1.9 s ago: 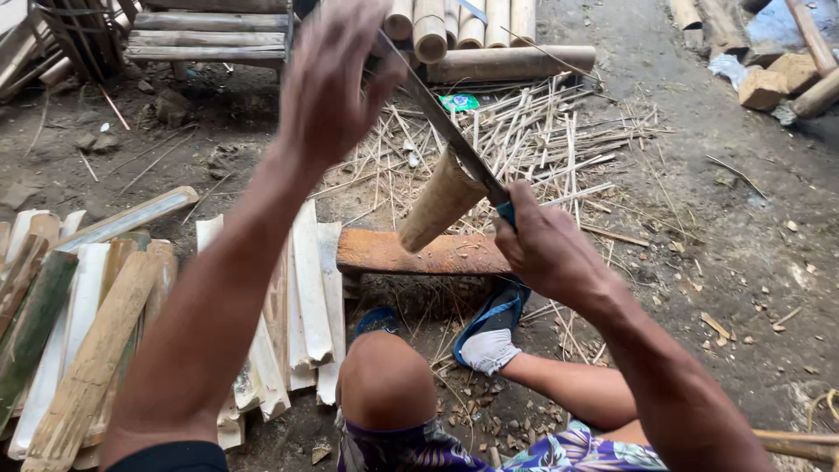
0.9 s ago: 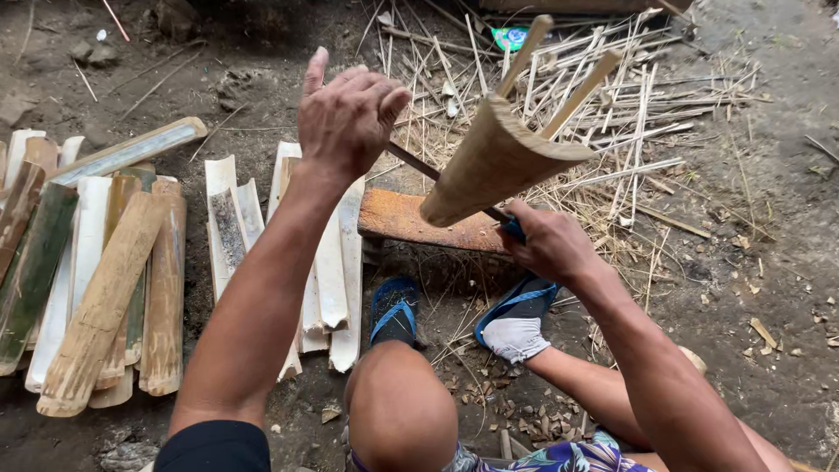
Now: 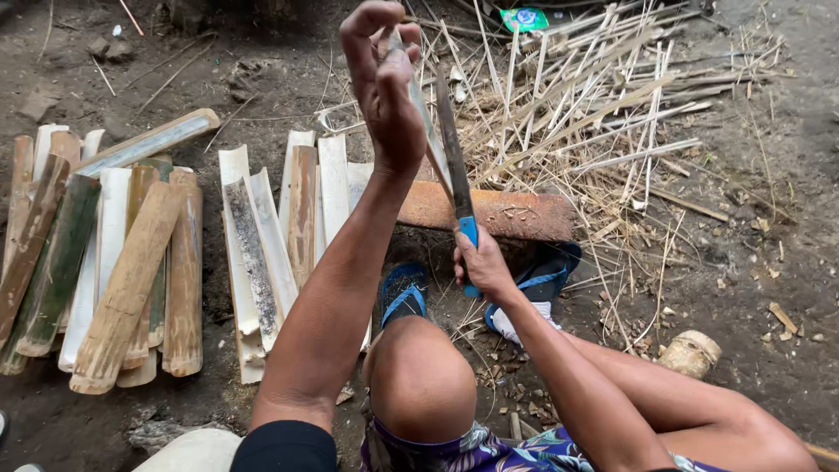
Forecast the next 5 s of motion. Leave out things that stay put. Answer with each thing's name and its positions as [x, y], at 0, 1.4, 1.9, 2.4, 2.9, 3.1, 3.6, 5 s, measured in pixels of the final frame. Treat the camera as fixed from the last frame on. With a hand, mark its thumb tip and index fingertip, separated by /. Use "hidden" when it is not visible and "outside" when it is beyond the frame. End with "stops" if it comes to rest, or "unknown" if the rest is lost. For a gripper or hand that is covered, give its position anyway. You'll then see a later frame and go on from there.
machete with blue handle: [454, 157] [458, 189] [462, 206] [468, 195] [475, 212] [490, 192] [472, 153] [484, 201]
split bamboo half-section: [422, 115] [424, 119] [425, 116] [439, 115] [393, 132] [440, 149] [451, 166] [413, 155]
left hand: [404, 61]/[405, 31] [408, 40]/[387, 0] [412, 25]/outside [418, 23]/[417, 16] [341, 76]/[335, 44] [415, 93]/[415, 72] [438, 128]/[438, 103] [354, 90]/[367, 63]
right hand: [453, 234]/[458, 230] [465, 219]/[473, 221] [460, 224]/[472, 223] [471, 216]/[486, 205] [490, 270]/[501, 266] [505, 265]/[515, 255] [495, 249]/[501, 224] [483, 249]/[496, 244]

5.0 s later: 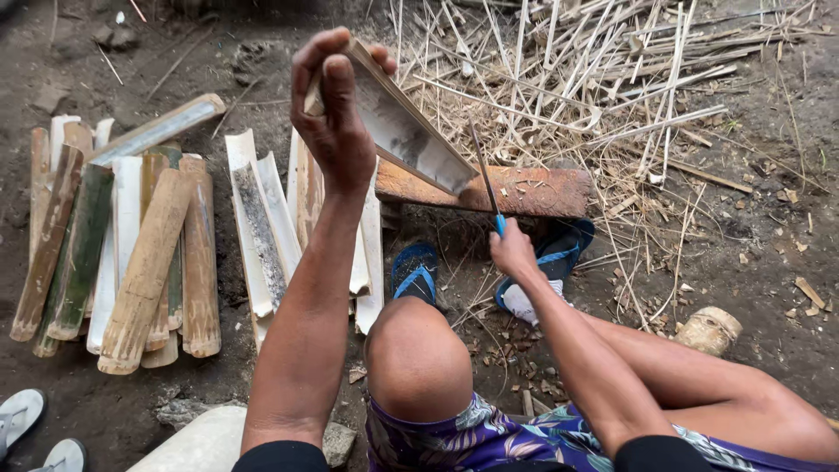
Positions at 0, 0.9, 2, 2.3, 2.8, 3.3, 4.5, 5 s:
machete with blue handle: [486, 177] [489, 187] [447, 129] [471, 181] [471, 168] [485, 206] [467, 169] [479, 180]
split bamboo half-section: [397, 128] [410, 127] [412, 132] [407, 131] [392, 124] [404, 95] [397, 139] [371, 130]
left hand: [332, 64]/[345, 36] [396, 95]/[382, 51] [413, 91]/[367, 82] [397, 77]/[351, 76] [364, 96]/[269, 59] [377, 86]/[349, 57] [363, 104]/[369, 79] [369, 123]/[330, 76]
right hand: [486, 226]/[500, 220] [499, 244]/[510, 240] [478, 240]/[488, 231] [482, 236]/[492, 230] [473, 232]/[484, 229] [492, 264]/[501, 263] [485, 239]/[496, 233] [489, 247]/[501, 245]

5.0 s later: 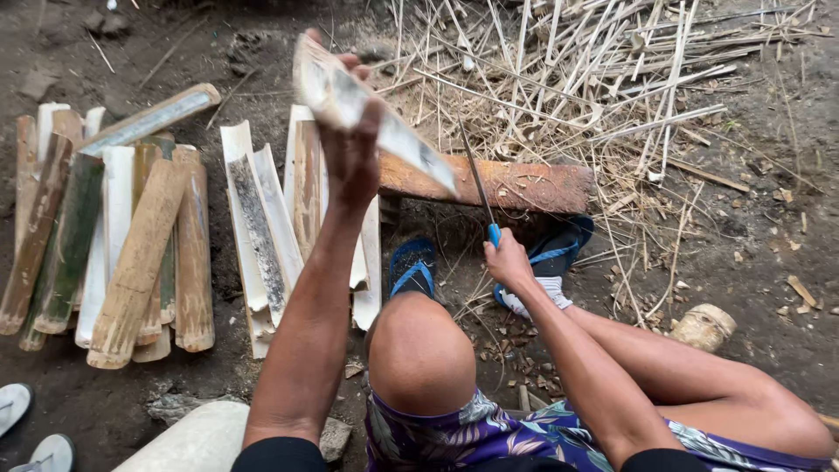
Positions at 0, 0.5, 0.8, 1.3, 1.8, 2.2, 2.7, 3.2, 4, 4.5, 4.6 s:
machete with blue handle: [476, 177] [446, 133] [458, 168] [451, 144] [492, 191] [477, 175] [436, 140] [446, 130] [447, 171] [423, 170] [420, 163]
split bamboo half-section: [378, 121] [407, 114] [399, 113] [397, 115] [395, 76] [371, 245] [379, 292] [381, 290] [334, 258] [289, 186] [289, 187]
left hand: [376, 113]/[337, 64] [437, 109]/[362, 63] [423, 92]/[349, 56] [403, 89]/[311, 73] [411, 135]/[348, 89] [406, 205]/[392, 170] [404, 209]/[418, 216] [406, 209]/[419, 215] [385, 212]/[383, 223] [382, 188]/[381, 184] [385, 185]/[381, 184]
right hand: [484, 243]/[496, 241] [468, 231]/[478, 226] [483, 243]/[494, 238] [460, 225]/[469, 221] [496, 256]/[506, 256] [487, 249]/[499, 238] [450, 207]/[459, 191] [447, 205]/[457, 195] [462, 232]/[473, 227] [449, 217]/[459, 210] [449, 218]/[458, 211]

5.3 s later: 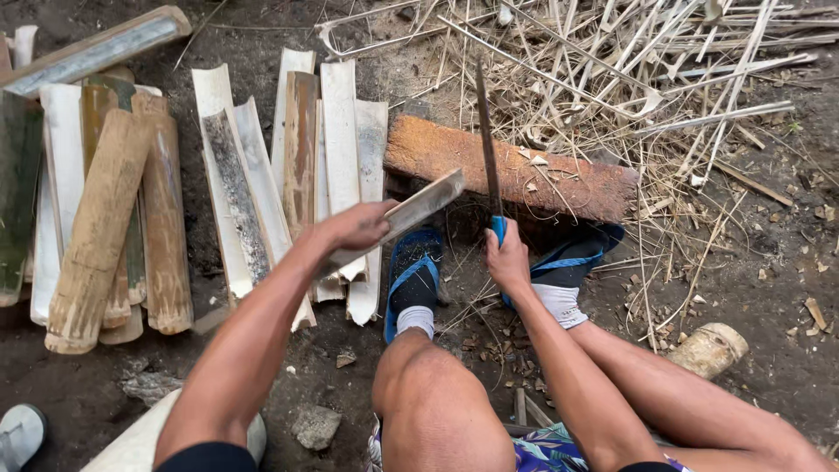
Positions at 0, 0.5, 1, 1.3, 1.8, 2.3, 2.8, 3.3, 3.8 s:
machete with blue handle: [488, 144] [501, 123] [483, 117] [488, 120] [476, 125] [467, 132] [463, 126] [457, 135] [462, 141]
split bamboo half-section: [341, 246] [410, 261] [408, 259] [410, 260] [408, 258] [402, 256] [321, 198] [327, 193] [332, 210]
left hand: [392, 228]/[402, 210] [434, 252]/[429, 208] [431, 254]/[428, 207] [427, 259]/[427, 208] [424, 260]/[429, 211] [419, 263]/[424, 210] [388, 187]/[420, 166] [390, 180]/[425, 165] [390, 187]/[428, 170]
right hand: [488, 229]/[496, 223] [488, 218]/[500, 210] [475, 212]/[487, 204] [475, 213]/[484, 212] [489, 217]/[499, 215] [492, 225]/[502, 224] [499, 207]/[509, 193] [503, 204]/[517, 202] [504, 202]/[515, 195]

